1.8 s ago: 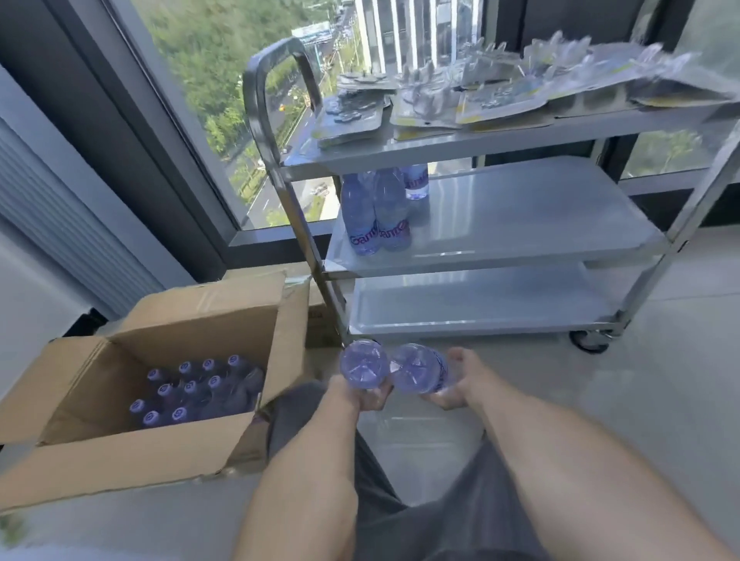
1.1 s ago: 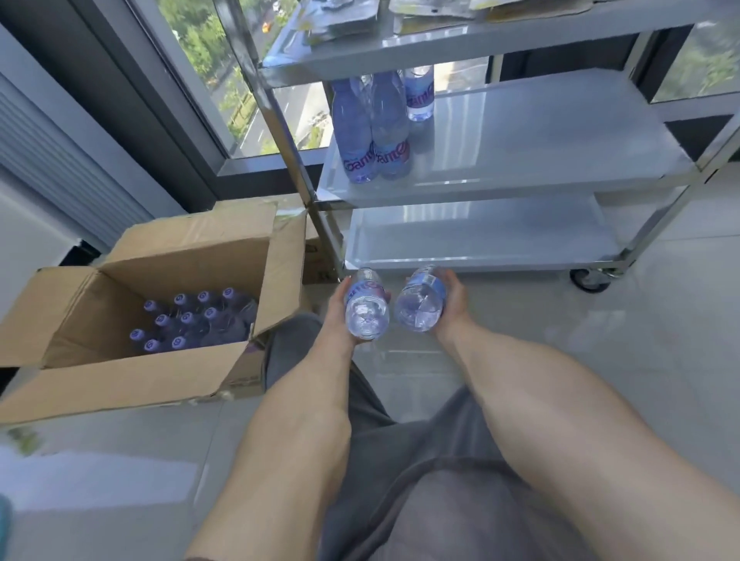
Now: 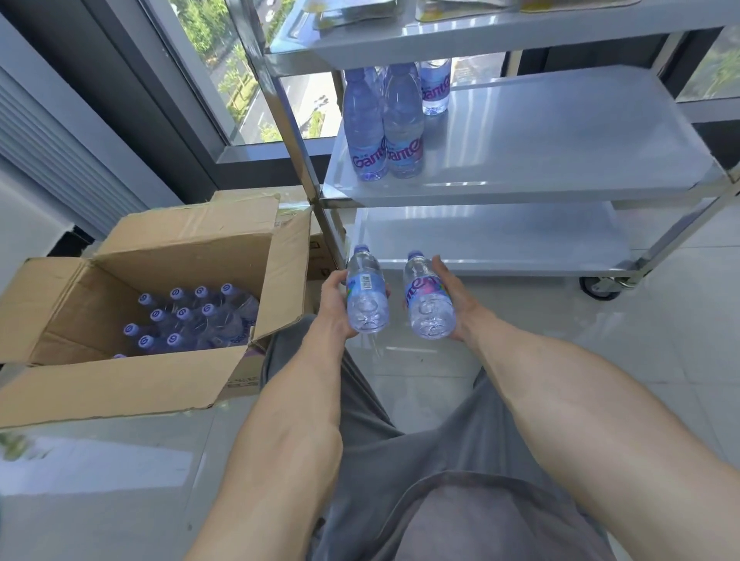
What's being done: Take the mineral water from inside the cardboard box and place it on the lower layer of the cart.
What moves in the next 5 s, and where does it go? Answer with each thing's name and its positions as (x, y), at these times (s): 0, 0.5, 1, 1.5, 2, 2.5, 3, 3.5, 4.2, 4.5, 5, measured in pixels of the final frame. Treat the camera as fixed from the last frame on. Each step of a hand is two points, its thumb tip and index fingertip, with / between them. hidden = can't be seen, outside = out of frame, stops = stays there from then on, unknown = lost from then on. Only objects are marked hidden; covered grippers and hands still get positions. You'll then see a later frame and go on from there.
clear water bottle with purple cap: (365, 291) (376, 270) (412, 211) (460, 132) (479, 105) (467, 110) (461, 92) (456, 94) stops
clear water bottle with purple cap: (427, 297) (445, 270) (461, 224) (525, 125) (526, 97) (512, 105) (503, 92) (499, 92) (495, 89) (490, 90) (484, 93)
left hand: (358, 270)/(378, 281) (366, 247)/(390, 259) (429, 216)/(402, 199) (475, 147)/(452, 139) (488, 113)/(457, 106) (472, 130)/(442, 101) (472, 113)/(437, 98) (455, 133)/(437, 113) (463, 124)/(429, 113) (451, 123)/(435, 111) (447, 142)/(450, 134)
right hand: (427, 256)/(406, 280) (443, 237)/(428, 253) (452, 211)/(462, 215) (493, 129)/(515, 124) (506, 103)/(518, 100) (493, 140)/(518, 122) (486, 124)/(515, 104) (488, 120)/(513, 96) (485, 121)/(509, 96) (487, 116)/(505, 90) (479, 115)/(499, 91)

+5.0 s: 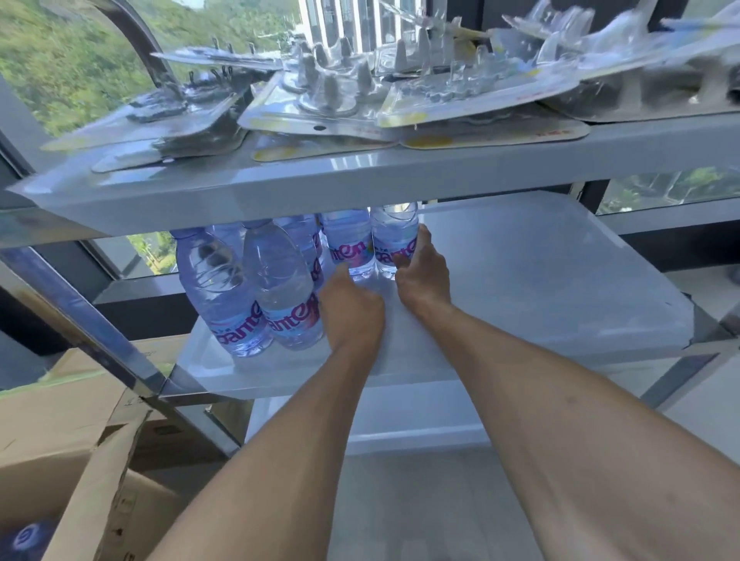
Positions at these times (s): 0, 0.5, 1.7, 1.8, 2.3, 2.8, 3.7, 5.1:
clear water bottle with purple cap: (348, 239) (338, 225) (335, 222) (337, 226) (330, 234) stops
clear water bottle with purple cap: (394, 235) (383, 223) (374, 209) (375, 214) (370, 222) stops
left hand: (356, 295)/(360, 283) (338, 255)/(321, 250) (356, 284)/(341, 218) (358, 286)/(341, 217) (375, 313)/(365, 271) (63, 420)/(61, 430) outside outside
right hand: (395, 256)/(415, 227) (389, 244)/(403, 216) (381, 228)/(396, 221) (391, 236)/(396, 226) (415, 312)/(417, 281) (218, 425)/(221, 404) outside/(20, 542) outside

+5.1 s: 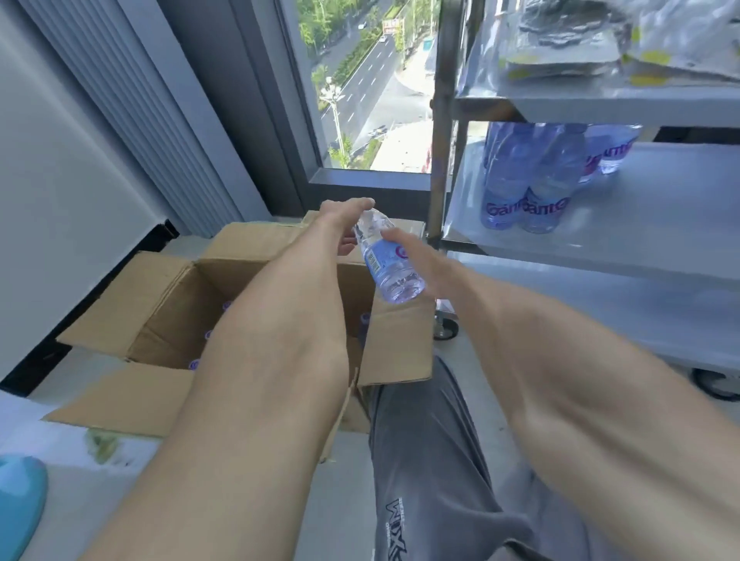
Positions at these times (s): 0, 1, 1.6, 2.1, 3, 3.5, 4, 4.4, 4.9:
clear water bottle with purple cap: (388, 259) (709, 182) (662, 161) (639, 152) (648, 149) (646, 151) (644, 152) (643, 149) (641, 146)
left hand: (375, 202)/(362, 219) (566, 190)/(527, 157) (569, 194)/(533, 174) (567, 193)/(536, 179) (563, 196)/(536, 182) (548, 154)/(484, 137) (585, 174)/(511, 142) stops
right hand: (378, 235)/(376, 263) (631, 206)/(669, 204) (617, 180)/(677, 164) (610, 174)/(665, 149) (598, 170)/(610, 165) unknown

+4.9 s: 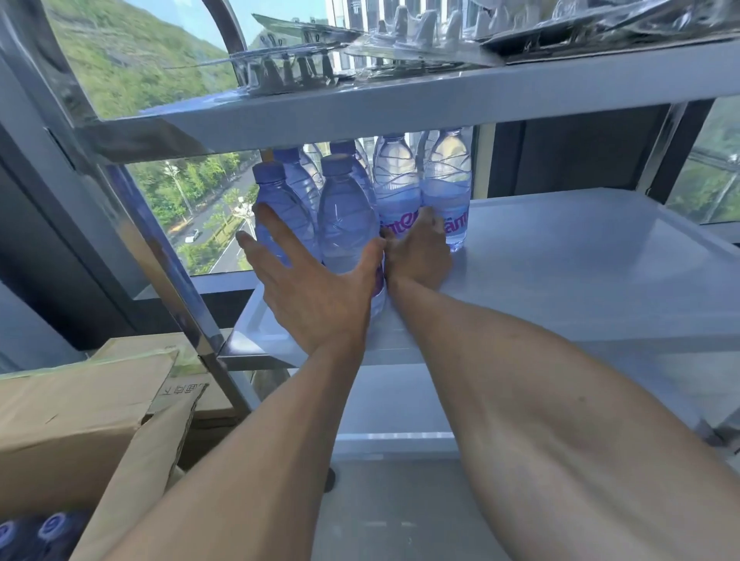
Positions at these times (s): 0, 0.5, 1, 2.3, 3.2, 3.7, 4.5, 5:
clear water bottle with purple cap: (446, 192) (446, 196) (448, 210) stops
clear water bottle with purple cap: hidden hidden hidden outside outside outside outside (137, 448)
clear water bottle with purple cap: hidden hidden hidden hidden hidden outside (9, 529) (302, 453)
left hand: (380, 234)/(259, 206) (378, 249)/(261, 209) (303, 299)/(241, 263) outside outside outside outside (67, 405)/(91, 403)
right hand: (388, 229)/(421, 217) (425, 242)/(430, 237) (410, 347)/(418, 317) (91, 544)/(121, 503) outside outside (92, 434)/(45, 463) (306, 427)/(282, 436)

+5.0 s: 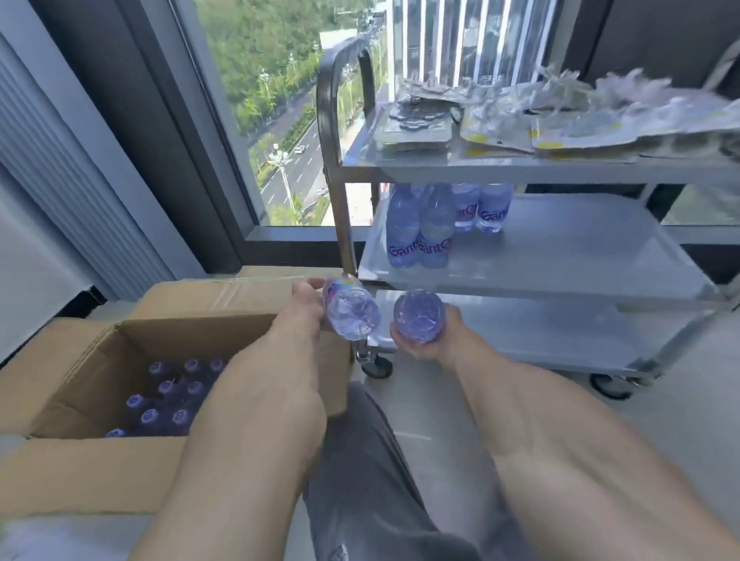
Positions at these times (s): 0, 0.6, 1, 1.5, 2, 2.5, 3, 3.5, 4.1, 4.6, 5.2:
clear water bottle with purple cap: (349, 307) (391, 362) (409, 343) (457, 316) (499, 245) (488, 233) (487, 230) (478, 224) (473, 219) (472, 217) (470, 212)
clear water bottle with purple cap: (419, 317) (461, 364) (468, 338) (505, 320) (549, 247) (545, 234) (537, 231) (524, 224) (514, 222) (510, 219) (510, 215)
left hand: (321, 286)/(333, 285) (374, 343)/(382, 343) (417, 305)/(418, 327) (485, 295)/(470, 299) (524, 245)/(497, 226) (499, 229)/(483, 215) (503, 249)/(474, 239) (483, 242)/(471, 243) (475, 246)/(464, 245) (475, 239)/(461, 236) (471, 234)/(456, 230)
right hand: (422, 306)/(409, 310) (477, 338)/(461, 349) (460, 318)/(472, 323) (496, 295)/(500, 306) (544, 241)/(559, 243) (541, 233)/(555, 229) (522, 249)/(543, 239) (516, 244)/(528, 239) (509, 249)/(519, 244) (508, 242)/(522, 232) (509, 236)/(520, 227)

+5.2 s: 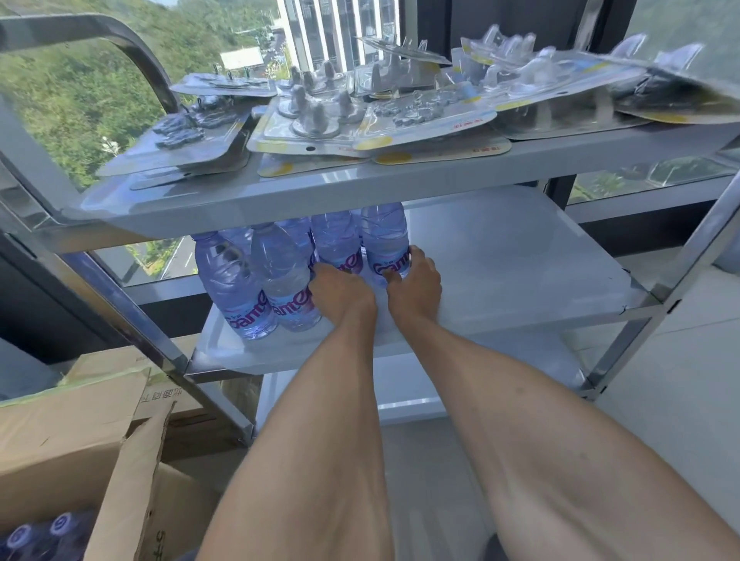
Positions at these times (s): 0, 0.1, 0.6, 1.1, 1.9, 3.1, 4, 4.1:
left hand: (340, 275)/(323, 271) (342, 273)/(321, 269) (340, 282)/(336, 278) (226, 320)/(177, 333) (230, 315)/(215, 295) (224, 360)/(215, 352) outside outside
right hand: (391, 269)/(403, 252) (389, 267)/(402, 251) (381, 263)/(392, 258) (380, 271)/(397, 255) (274, 319)/(297, 297) (331, 347)/(346, 335) (16, 552)/(15, 532) outside/(49, 542)

